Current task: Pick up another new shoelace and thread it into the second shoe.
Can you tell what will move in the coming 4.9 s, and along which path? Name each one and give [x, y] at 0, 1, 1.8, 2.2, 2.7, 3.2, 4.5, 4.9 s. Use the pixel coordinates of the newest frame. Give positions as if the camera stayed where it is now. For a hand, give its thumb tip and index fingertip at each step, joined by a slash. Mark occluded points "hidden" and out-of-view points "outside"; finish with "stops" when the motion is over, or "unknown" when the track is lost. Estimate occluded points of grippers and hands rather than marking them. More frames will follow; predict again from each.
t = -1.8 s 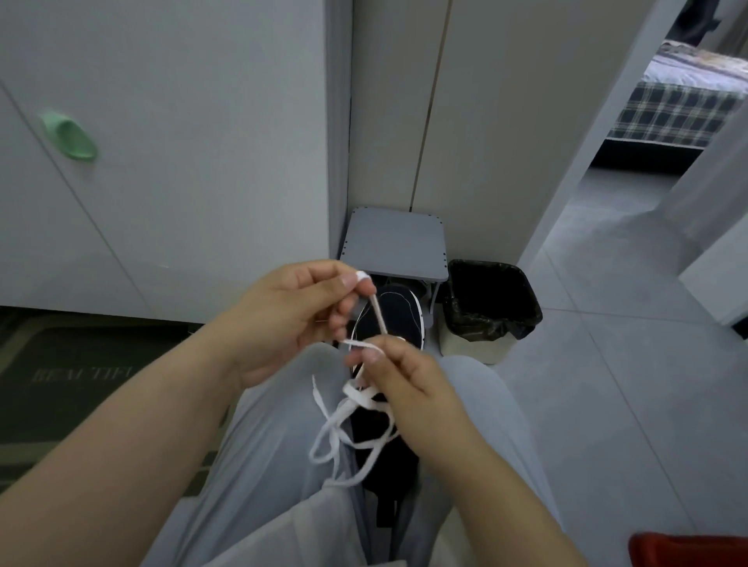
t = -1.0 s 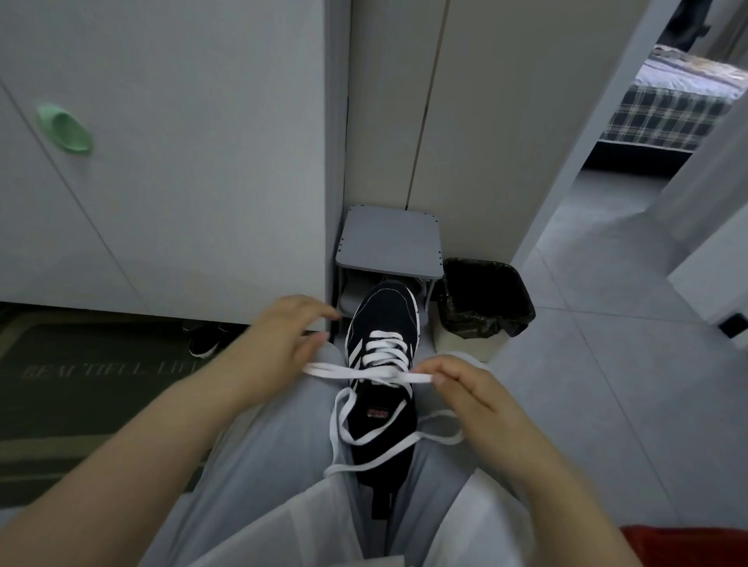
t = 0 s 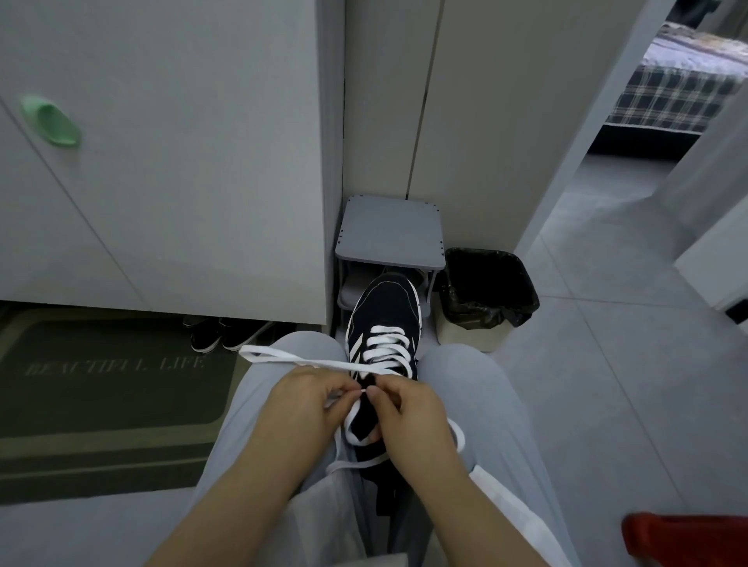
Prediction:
white shoelace: [376, 367] [377, 371] [387, 378] [384, 376] [387, 372] [387, 376] [383, 371] [383, 366]
left hand: [364, 390]/[366, 396] [358, 330]/[368, 329] [360, 375]/[366, 361] [356, 376]/[368, 352] [386, 404]/[371, 362] [346, 396]/[342, 404] [421, 423]/[409, 405] [404, 416]/[397, 403]
right hand: [369, 384]/[364, 404] [370, 398]/[370, 384] [545, 342]/[553, 360] [403, 412]/[415, 404] [446, 376]/[447, 357] [500, 370]/[482, 356] [421, 388]/[409, 388] [416, 397]/[417, 383]

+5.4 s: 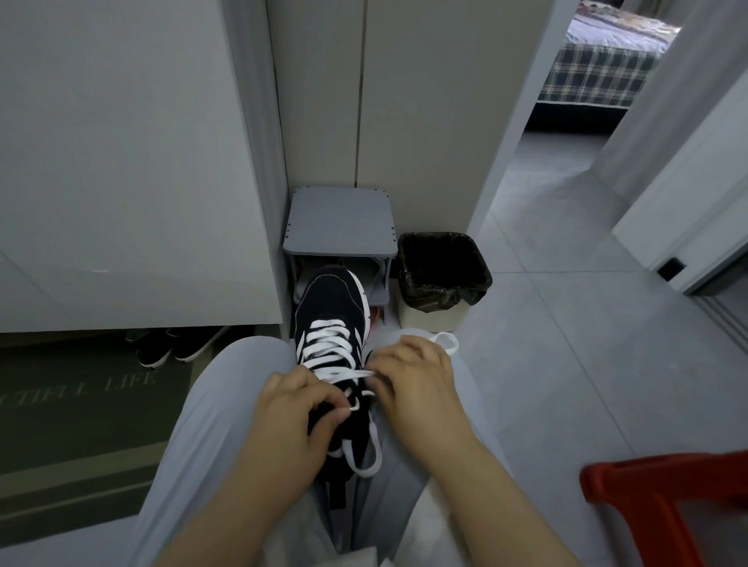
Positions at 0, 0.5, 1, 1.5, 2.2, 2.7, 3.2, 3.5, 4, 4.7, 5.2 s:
black sneaker with white stripes: [333, 365] [333, 373] [333, 373] [333, 373] [331, 375] [329, 369] [335, 370] [333, 374] [317, 377] stops
white shoelace: [333, 368] [335, 374] [328, 378] [329, 377] [329, 380] [327, 369] [334, 377] [336, 383] [321, 380] [327, 368] [320, 361]
left hand: [351, 407]/[352, 414] [298, 379]/[309, 394] [281, 351]/[274, 405] [318, 399]/[308, 399] [308, 366]/[305, 399] [343, 414]/[332, 425] [336, 444]/[328, 425] [315, 386]/[323, 392] [289, 333]/[315, 304] [219, 353]/[240, 341] [327, 376]/[333, 372]
right hand: [370, 377]/[365, 376] [389, 347]/[388, 379] [396, 362]/[392, 369] [381, 379]/[364, 361] [356, 386]/[356, 355] [329, 422]/[320, 403] [420, 367]/[454, 393] [439, 382]/[430, 361] [255, 432]/[249, 448] [400, 347]/[368, 338] [315, 381]/[309, 379]

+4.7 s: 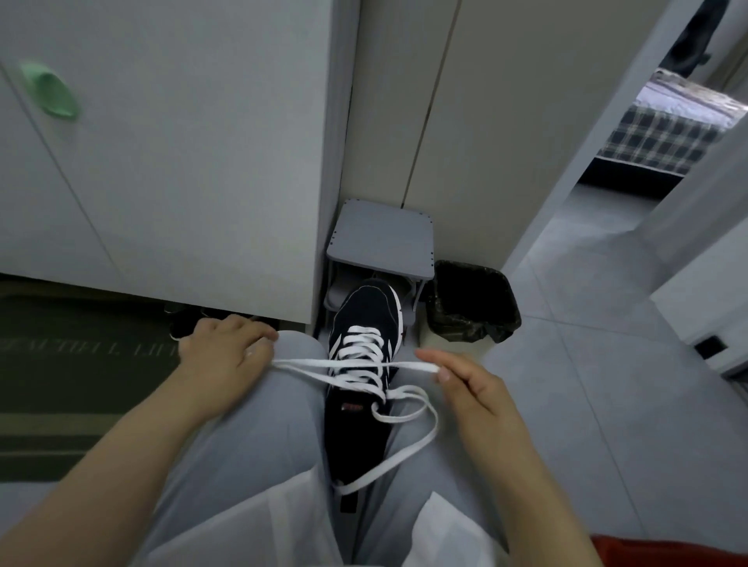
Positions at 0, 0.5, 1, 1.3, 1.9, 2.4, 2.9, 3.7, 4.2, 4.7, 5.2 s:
left hand: [268, 339]/[281, 332] [368, 380]/[369, 378] [322, 405]/[323, 409] [327, 394]/[323, 408] [319, 401]/[329, 408] [329, 383]/[341, 360] [336, 397]/[333, 403] [308, 377]/[293, 393] [325, 393]/[320, 400] [359, 415]/[347, 402] [380, 476]/[379, 474]
right hand: [437, 367]/[410, 353] [352, 384]/[349, 380] [325, 398]/[325, 399] [340, 397]/[329, 413] [343, 406]/[332, 411] [511, 356]/[504, 364] [358, 413]/[367, 403] [508, 353]/[497, 362] [404, 412]/[400, 417] [428, 407]/[434, 412] [401, 437]/[391, 409]

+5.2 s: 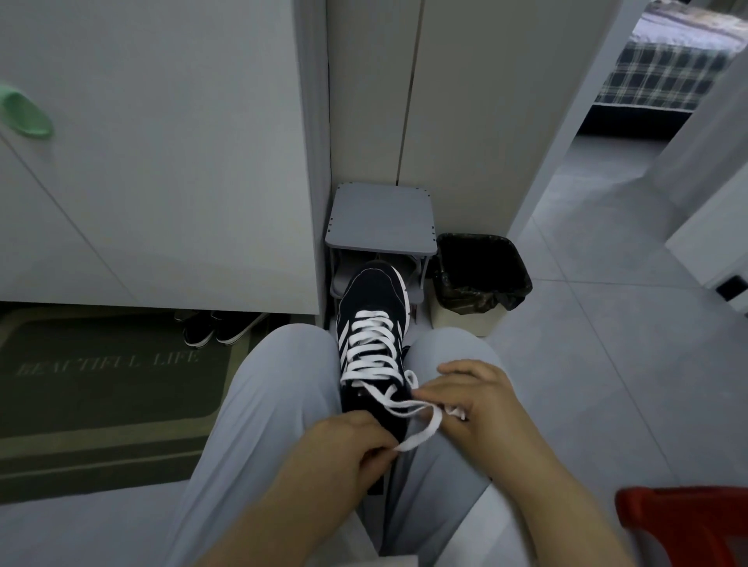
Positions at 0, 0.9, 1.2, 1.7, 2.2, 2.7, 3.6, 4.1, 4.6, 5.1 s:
left hand: [401, 456]/[400, 454] [386, 411]/[390, 375] [418, 446]/[390, 379] [380, 422]/[378, 428] [394, 439]/[380, 413] [383, 441]/[371, 443] [365, 382]/[354, 381] [350, 376]/[341, 385] [361, 358]/[355, 370] [365, 345]/[358, 359]
right hand: [418, 415]/[406, 389] [375, 414]/[371, 346] [410, 439]/[423, 403] [382, 420]/[372, 417] [384, 418]/[369, 417] [383, 423]/[386, 421] [387, 379]/[395, 375] [394, 378]/[405, 387] [387, 356]/[399, 369] [387, 348]/[397, 357]

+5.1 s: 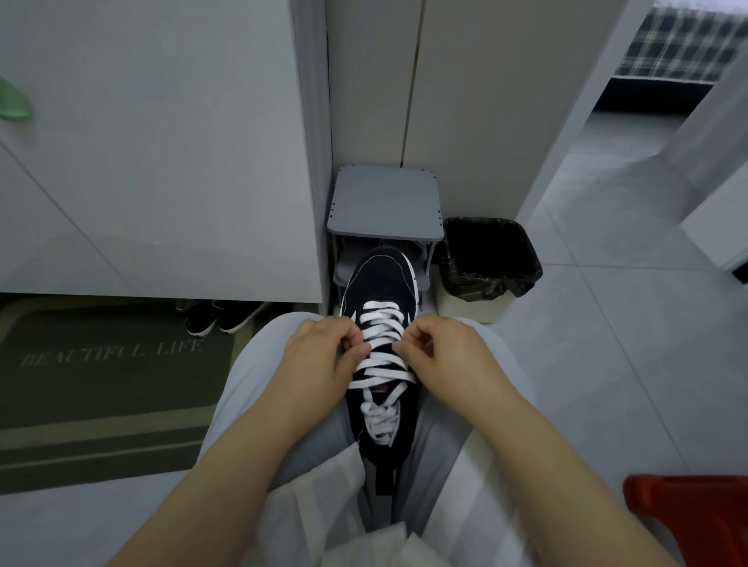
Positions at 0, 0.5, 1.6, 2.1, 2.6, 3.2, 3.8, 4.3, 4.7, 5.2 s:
left hand: [370, 340]/[363, 355] [366, 326]/[365, 337] [366, 309]/[367, 320] [365, 310]/[365, 322] [361, 318]/[358, 334] [355, 341]/[352, 349] [350, 355]/[342, 369] [362, 361]/[354, 367] [372, 392]/[352, 381] [369, 386]/[375, 383]
right hand: [393, 342]/[404, 351] [396, 323]/[404, 334] [390, 302]/[390, 307] [397, 310]/[406, 324] [402, 323]/[410, 334] [400, 342]/[410, 351] [403, 353]/[410, 363] [401, 352]/[403, 360] [392, 378]/[401, 371] [394, 426]/[390, 405]

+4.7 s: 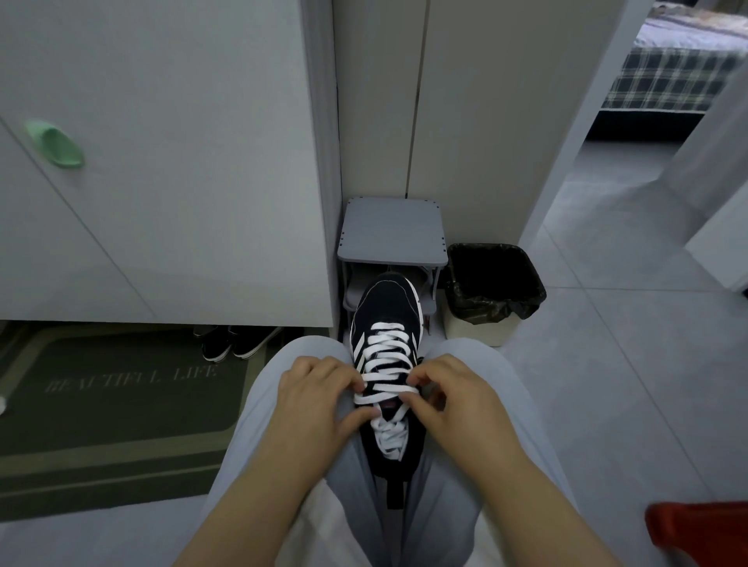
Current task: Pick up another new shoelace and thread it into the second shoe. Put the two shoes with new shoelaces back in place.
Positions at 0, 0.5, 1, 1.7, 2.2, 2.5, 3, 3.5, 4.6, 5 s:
black sneaker with white stripes: [387, 375] [386, 373] [385, 376] [386, 376] [393, 372] [383, 365] [370, 385] [371, 391] hidden hidden
white shoelace: [387, 379] [386, 374] [384, 376] [385, 376] [393, 365] [385, 345] [373, 379] [371, 390] hidden hidden
black sneaker with white stripes: hidden hidden hidden hidden hidden [423, 392] [422, 396] [420, 406] [390, 367] [384, 367]
left hand: [381, 405]/[361, 396] [378, 400]/[384, 396] [385, 434]/[367, 439] [378, 450]/[353, 369] [382, 388]/[369, 392] [375, 334]/[363, 341] [361, 377]/[360, 381] [366, 402]/[357, 395] [376, 393]/[380, 395] [368, 384]/[370, 384]
right hand: [399, 392]/[407, 386] [402, 439]/[398, 418] [409, 468]/[417, 456] [381, 450]/[393, 456] [402, 381]/[414, 342] [406, 355]/[416, 343] [439, 403]/[439, 404] [438, 403]/[438, 410] [409, 402]/[402, 392] [404, 377]/[410, 385]

